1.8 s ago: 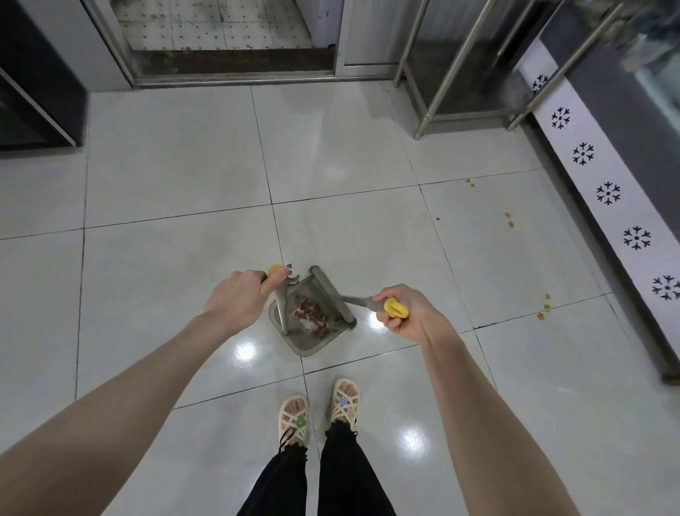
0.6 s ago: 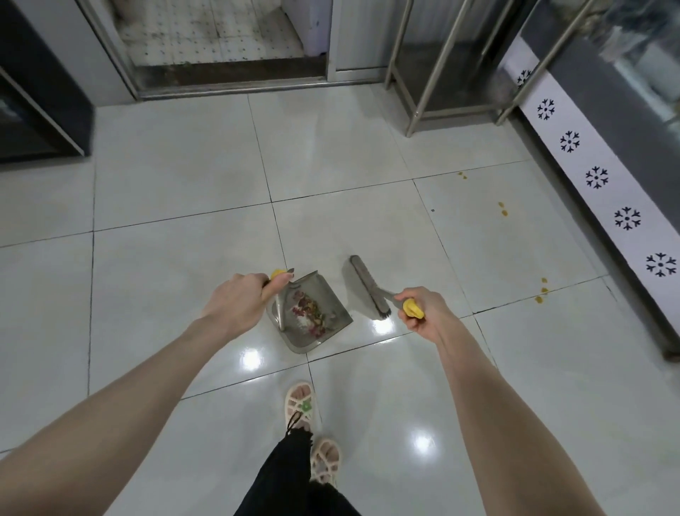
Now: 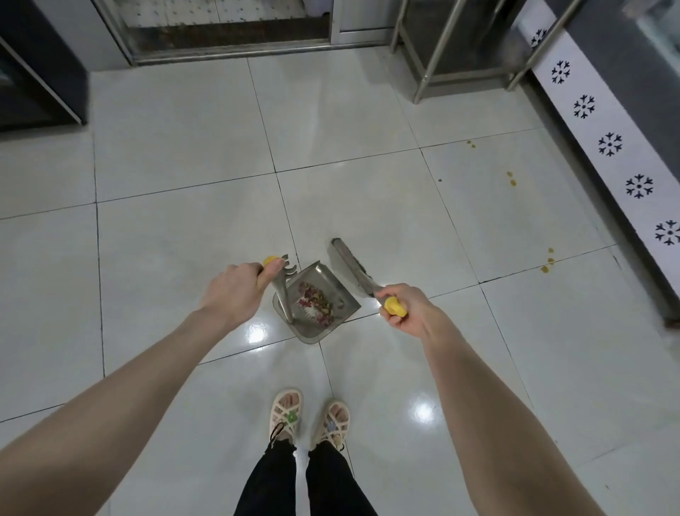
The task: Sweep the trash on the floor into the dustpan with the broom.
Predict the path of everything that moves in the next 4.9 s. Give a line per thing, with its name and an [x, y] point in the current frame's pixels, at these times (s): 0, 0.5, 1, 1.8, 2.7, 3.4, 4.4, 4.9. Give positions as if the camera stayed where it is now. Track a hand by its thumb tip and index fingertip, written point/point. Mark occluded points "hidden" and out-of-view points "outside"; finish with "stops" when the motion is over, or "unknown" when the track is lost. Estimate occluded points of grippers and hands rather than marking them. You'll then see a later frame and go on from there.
gray broom with yellow tip: [365, 281] [351, 285] [367, 290] [532, 321] outside outside outside outside
gray long-handled dustpan: [309, 303] [293, 305] [305, 308] [460, 314] outside outside outside outside
pile of red and green trash scraps: [316, 303] [301, 305] [311, 308] [468, 320] outside outside outside outside
left hand: [278, 256]/[262, 287] [272, 260]/[254, 291] [295, 259]/[274, 288] [495, 251]/[441, 269] outside outside outside outside
right hand: [376, 299]/[380, 299] [382, 296]/[386, 296] [400, 299]/[406, 298] [562, 344]/[570, 347] outside outside outside outside

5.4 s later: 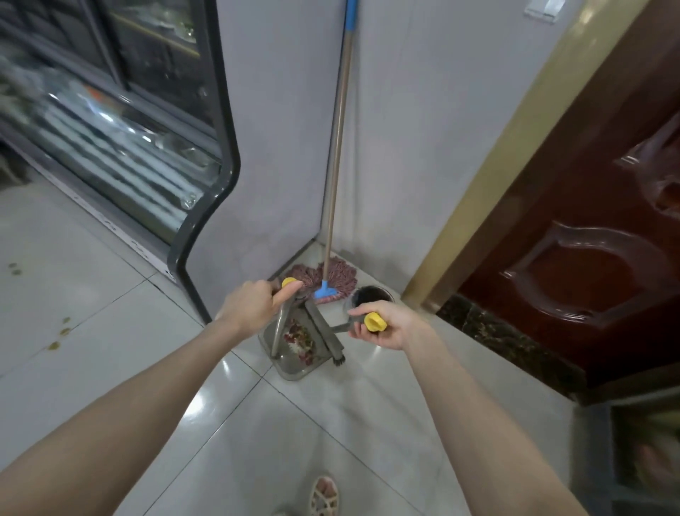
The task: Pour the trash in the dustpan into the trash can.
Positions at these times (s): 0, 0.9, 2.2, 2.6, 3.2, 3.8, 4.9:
gray broom with yellow tip: [339, 329] [342, 346] [340, 365] [346, 360] [388, 312] [485, 298] [519, 298]
gray long-handled dustpan: [293, 343] [300, 363] [308, 376] [305, 377] [337, 336] [454, 319] [498, 266]
pile of red and green trash scraps: [300, 343] [306, 360] [313, 372] [310, 375] [345, 334] [460, 323] hidden
left hand: [299, 279]/[271, 307] [313, 312]/[285, 338] [306, 336]/[287, 372] [316, 331]/[288, 364] [365, 285]/[324, 315] [501, 298]/[437, 308] [548, 318]/[479, 301]
right hand: [346, 315]/[348, 318] [352, 345]/[358, 340] [348, 372]/[350, 368] [360, 361]/[361, 358] [408, 311]/[414, 309] [500, 303]/[511, 302] [532, 304]/[533, 301]

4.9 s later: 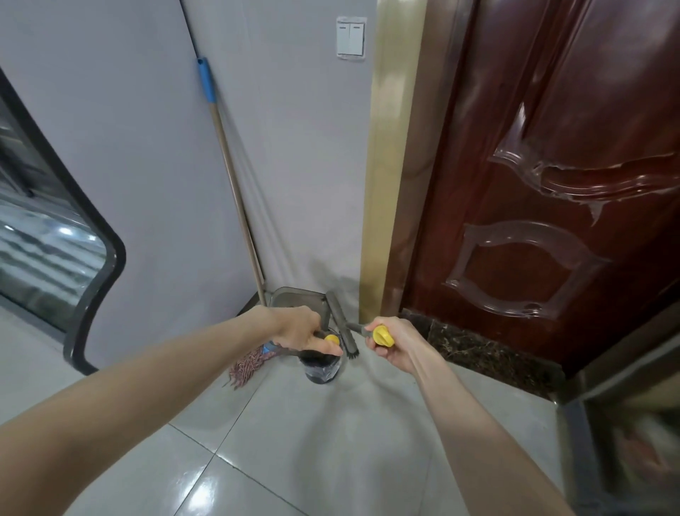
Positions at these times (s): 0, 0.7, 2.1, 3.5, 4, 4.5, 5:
gray broom with yellow tip: [352, 328] [376, 356] [379, 364] [386, 375] [382, 376] [384, 368] [346, 348]
gray long-handled dustpan: [300, 304] [329, 328] [338, 344] [332, 384] [330, 382] [321, 373] [282, 349]
left hand: [348, 349]/[298, 343] [367, 387]/[321, 363] [364, 389]/[313, 361] [378, 383]/[343, 361] [381, 380]/[341, 355] [364, 355]/[324, 340] [314, 270]/[273, 284]
right hand: [365, 331]/[367, 328] [387, 357]/[393, 357] [386, 366]/[393, 367] [394, 378]/[399, 380] [392, 378]/[400, 379] [407, 379]/[415, 379] [370, 349]/[376, 345]

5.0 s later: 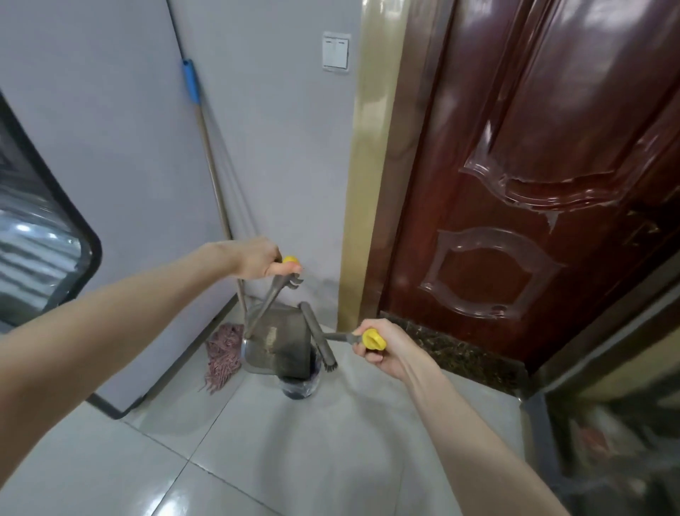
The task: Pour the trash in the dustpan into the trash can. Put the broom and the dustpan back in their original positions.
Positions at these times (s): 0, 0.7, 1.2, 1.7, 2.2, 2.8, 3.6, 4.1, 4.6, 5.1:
gray broom with yellow tip: [334, 336] [208, 318] [107, 346] [80, 340] [84, 326] [82, 318] [71, 319] [56, 348] [44, 352] [59, 354]
gray long-handled dustpan: [274, 336] [162, 370] [71, 397] [51, 375] [68, 361] [76, 345] [75, 349] [60, 374] [53, 382] [58, 384]
left hand: [306, 263]/[266, 276] [142, 250]/[98, 284] [36, 304]/outside [19, 307]/[13, 348] [40, 306]/[32, 344] [36, 305]/[32, 335] [17, 318]/[27, 353] [4, 337]/[14, 360] outside/[6, 369] outside/[3, 361]
right hand: [356, 337]/[362, 332] [213, 280]/[224, 282] [106, 301]/[113, 302] [77, 301]/[72, 314] [60, 282]/[72, 309] [49, 276]/[73, 297] [34, 285]/[60, 306] [32, 307]/[51, 327] [17, 312]/[34, 325] [37, 325]/[41, 324]

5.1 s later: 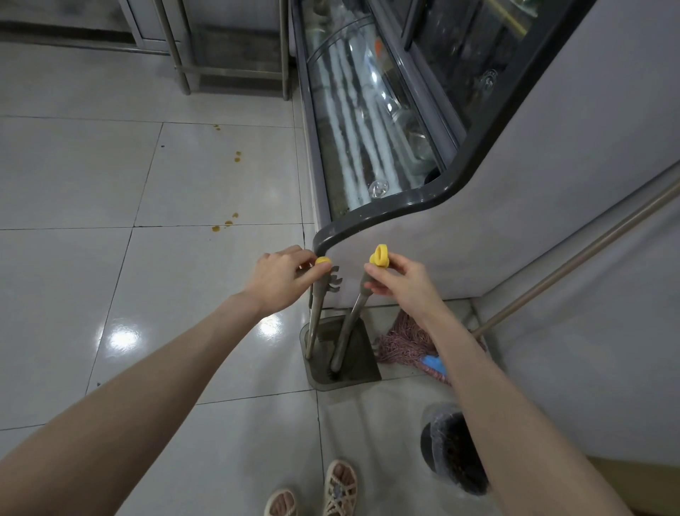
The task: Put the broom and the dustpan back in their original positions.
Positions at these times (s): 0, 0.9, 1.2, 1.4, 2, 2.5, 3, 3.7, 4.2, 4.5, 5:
gray broom with yellow tip: [354, 313] [341, 303] [335, 301] [331, 308] [325, 320] [321, 317] [323, 311] [329, 306] [353, 303] [366, 301] [349, 294]
gray long-handled dustpan: [329, 349] [318, 354] [327, 363] [331, 367] [327, 383] [322, 374] [323, 361] [330, 355] [347, 352] [364, 351] [351, 344]
left hand: [328, 259]/[314, 269] [328, 257]/[316, 273] [327, 259]/[308, 280] [326, 261]/[306, 283] [318, 264]/[307, 282] [318, 265]/[305, 280] [323, 263]/[304, 281] [332, 259]/[314, 280] [361, 257]/[344, 278] [371, 256]/[356, 276] [349, 253]/[332, 270]
right hand: [367, 266]/[367, 260] [342, 218]/[345, 226] [339, 220]/[340, 221] [337, 239]/[337, 233] [331, 259]/[330, 256] [333, 251]/[329, 258] [330, 247]/[329, 256] [339, 247]/[335, 252] [371, 246]/[362, 253] [380, 246]/[373, 249] [359, 240]/[354, 242]

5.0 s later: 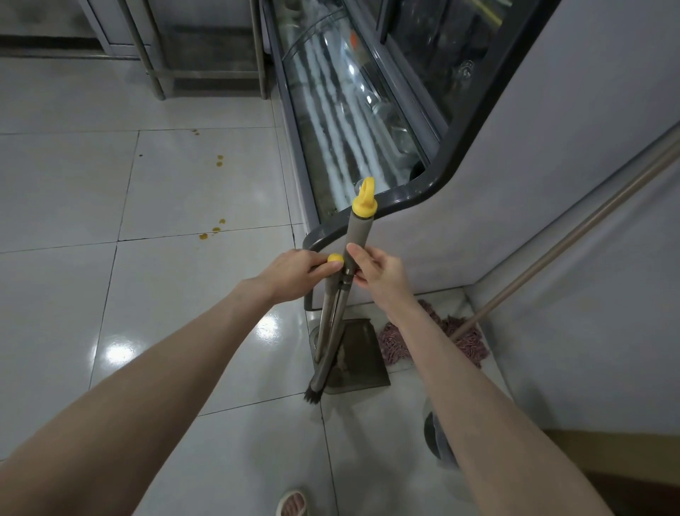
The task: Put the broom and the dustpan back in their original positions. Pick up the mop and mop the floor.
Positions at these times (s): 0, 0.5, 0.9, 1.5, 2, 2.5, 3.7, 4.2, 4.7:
gray broom with yellow tip: [341, 304] [349, 312] [372, 335] hidden hidden hidden hidden hidden hidden
gray long-handled dustpan: [347, 355] [359, 377] [405, 403] hidden hidden hidden hidden hidden hidden
string mop with blue-tipped wooden handle: [561, 247] [561, 247] [561, 247] [561, 247] [561, 247] [671, 154] outside hidden hidden
left hand: [339, 259]/[323, 277] [337, 268]/[329, 263] [419, 86]/[405, 95] outside outside outside/[663, 136] outside outside unknown
right hand: [348, 245]/[343, 248] [363, 253]/[364, 244] [523, 129]/[513, 143] outside outside outside outside unknown

